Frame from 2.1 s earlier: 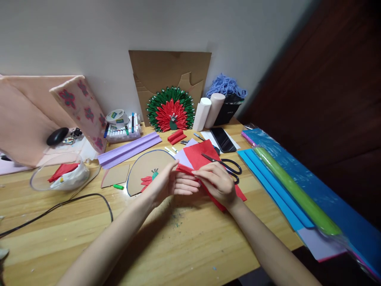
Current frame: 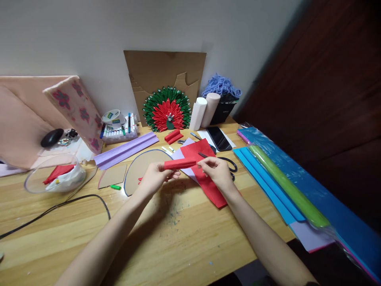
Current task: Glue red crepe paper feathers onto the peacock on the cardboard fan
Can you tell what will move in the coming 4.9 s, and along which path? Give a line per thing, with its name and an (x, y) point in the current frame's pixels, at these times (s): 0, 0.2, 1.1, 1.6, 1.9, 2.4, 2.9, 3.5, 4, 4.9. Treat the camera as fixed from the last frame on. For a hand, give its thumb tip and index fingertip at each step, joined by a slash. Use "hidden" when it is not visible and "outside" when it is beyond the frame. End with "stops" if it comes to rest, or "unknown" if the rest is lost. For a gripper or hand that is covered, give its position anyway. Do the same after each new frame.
small creased red crepe paper piece: (180, 164) (179, 161) (182, 176) (184, 187) (179, 180) (182, 179) (183, 188) (180, 182) (183, 183) (188, 183)
left hand: (178, 170)/(179, 171) (178, 167)/(179, 174) (178, 163)/(176, 164) (183, 170)/(186, 177) (177, 163)/(175, 177) (185, 170)/(185, 178) (184, 173)/(186, 174) (175, 171)/(180, 170) (180, 168)/(182, 163) (183, 169)/(190, 172)
right hand: (200, 163)/(200, 166) (196, 170)/(194, 167) (192, 172)/(195, 169) (198, 172)/(190, 168) (198, 175)/(186, 168) (191, 174)/(188, 170) (189, 175)/(187, 174) (194, 171)/(193, 170) (193, 169)/(192, 166) (201, 172)/(194, 168)

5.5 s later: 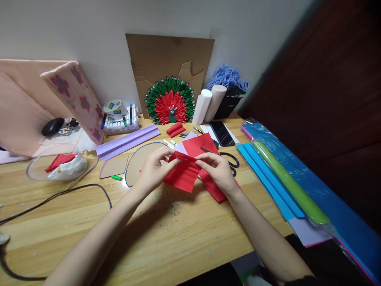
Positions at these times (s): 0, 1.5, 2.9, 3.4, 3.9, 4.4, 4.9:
small creased red crepe paper piece: (184, 172) (189, 158) (186, 163) (191, 177) (190, 175) (188, 173) (186, 175)
left hand: (180, 158)/(182, 157) (190, 164)/(189, 157) (184, 167)/(189, 149) (187, 163)/(191, 165) (186, 163)/(192, 166) (188, 163)/(190, 167) (187, 166)/(182, 173)
right hand: (197, 161)/(196, 158) (195, 162)/(198, 157) (198, 160)/(197, 165) (196, 166)/(193, 158) (199, 168)/(193, 164) (196, 169)/(190, 165) (195, 167)/(191, 163)

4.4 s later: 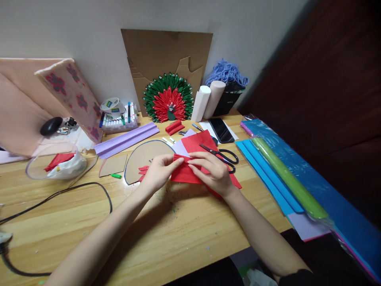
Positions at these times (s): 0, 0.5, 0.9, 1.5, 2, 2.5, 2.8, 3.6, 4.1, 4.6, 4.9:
small creased red crepe paper piece: (186, 170) (184, 172) (186, 175) (186, 174) (185, 165) (183, 162) (183, 158) (185, 155) (188, 158) (184, 156) (187, 155)
left hand: (186, 160)/(188, 164) (185, 163)/(180, 170) (184, 166)/(187, 168) (182, 159)/(185, 162) (178, 155)/(177, 152) (183, 158)/(188, 161) (184, 159)/(188, 159) (188, 166)/(189, 164) (191, 165)/(191, 166) (188, 163)/(187, 166) (188, 162)/(184, 157)
right hand: (194, 166)/(188, 162) (193, 164)/(189, 160) (192, 165)/(189, 165) (193, 164)/(190, 166) (197, 160)/(194, 159) (196, 165)/(188, 164) (195, 162)/(189, 161) (193, 161)/(197, 159) (190, 163)/(191, 163) (192, 160)/(195, 164) (195, 158)/(199, 155)

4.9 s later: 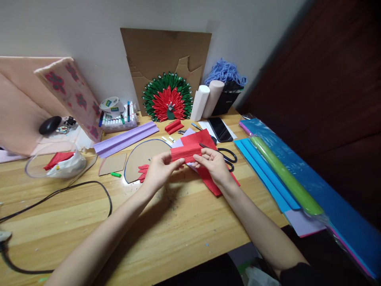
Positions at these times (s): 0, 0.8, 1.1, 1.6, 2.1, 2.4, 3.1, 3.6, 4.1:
small creased red crepe paper piece: (186, 153) (187, 167) (186, 165) (187, 164) (185, 168) (187, 170) (188, 173) (186, 170) (184, 166)
left hand: (187, 160)/(183, 155) (183, 160)/(189, 158) (183, 158)/(186, 154) (177, 160)/(187, 155) (181, 163)/(188, 158) (184, 165)/(190, 162) (182, 166)/(182, 169) (182, 162)/(183, 165) (177, 155)/(182, 153)
right hand: (193, 156)/(198, 153) (195, 157)/(191, 155) (194, 159)/(188, 156) (195, 159)/(190, 157) (189, 161)/(188, 159) (189, 162)/(188, 162) (190, 165)/(188, 169) (193, 162)/(188, 165) (195, 159)/(188, 156)

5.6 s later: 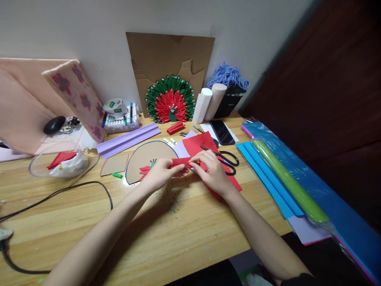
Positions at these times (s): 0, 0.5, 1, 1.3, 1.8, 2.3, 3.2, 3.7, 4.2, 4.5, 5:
left hand: (186, 166)/(190, 166) (189, 166)/(188, 164) (186, 164)/(189, 165) (187, 169)/(192, 159) (185, 165)/(190, 164) (182, 165)/(185, 158) (184, 169)/(188, 169) (183, 158)/(186, 163) (183, 164)/(188, 162) (182, 165)/(189, 164) (185, 170)/(187, 169)
right hand: (193, 163)/(191, 163) (191, 163)/(190, 164) (191, 162)/(191, 166) (194, 159)/(192, 156) (193, 163)/(188, 162) (194, 169)/(187, 167) (190, 167)/(188, 169) (193, 164)/(189, 165) (191, 166)/(187, 166) (190, 165)/(189, 167) (188, 167)/(187, 164)

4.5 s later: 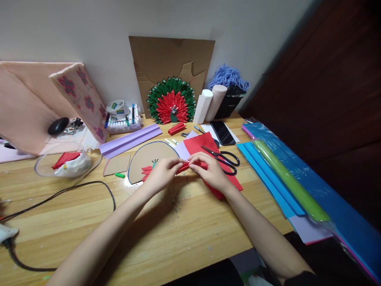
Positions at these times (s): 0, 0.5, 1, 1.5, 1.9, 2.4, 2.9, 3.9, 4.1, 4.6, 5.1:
small creased red crepe paper piece: (185, 166) (185, 167) (186, 169) (185, 169) (185, 171) (179, 162) (187, 155) (191, 152) (190, 151) (188, 154) (186, 154)
left hand: (184, 165)/(190, 164) (187, 169)/(188, 169) (180, 173)/(183, 175) (182, 169)/(182, 173) (180, 169)/(179, 174) (182, 162)/(178, 148) (179, 158)/(178, 152) (181, 158)/(181, 157) (179, 156)/(176, 158) (186, 159)/(181, 155) (176, 160)/(176, 154)
right hand: (192, 165)/(191, 166) (190, 166)/(189, 164) (190, 169)/(189, 173) (189, 169)/(190, 176) (189, 166)/(190, 178) (190, 165)/(189, 166) (203, 152)/(203, 154) (208, 150)/(208, 152) (208, 149)/(208, 151) (201, 153)/(202, 155) (203, 153)/(204, 155)

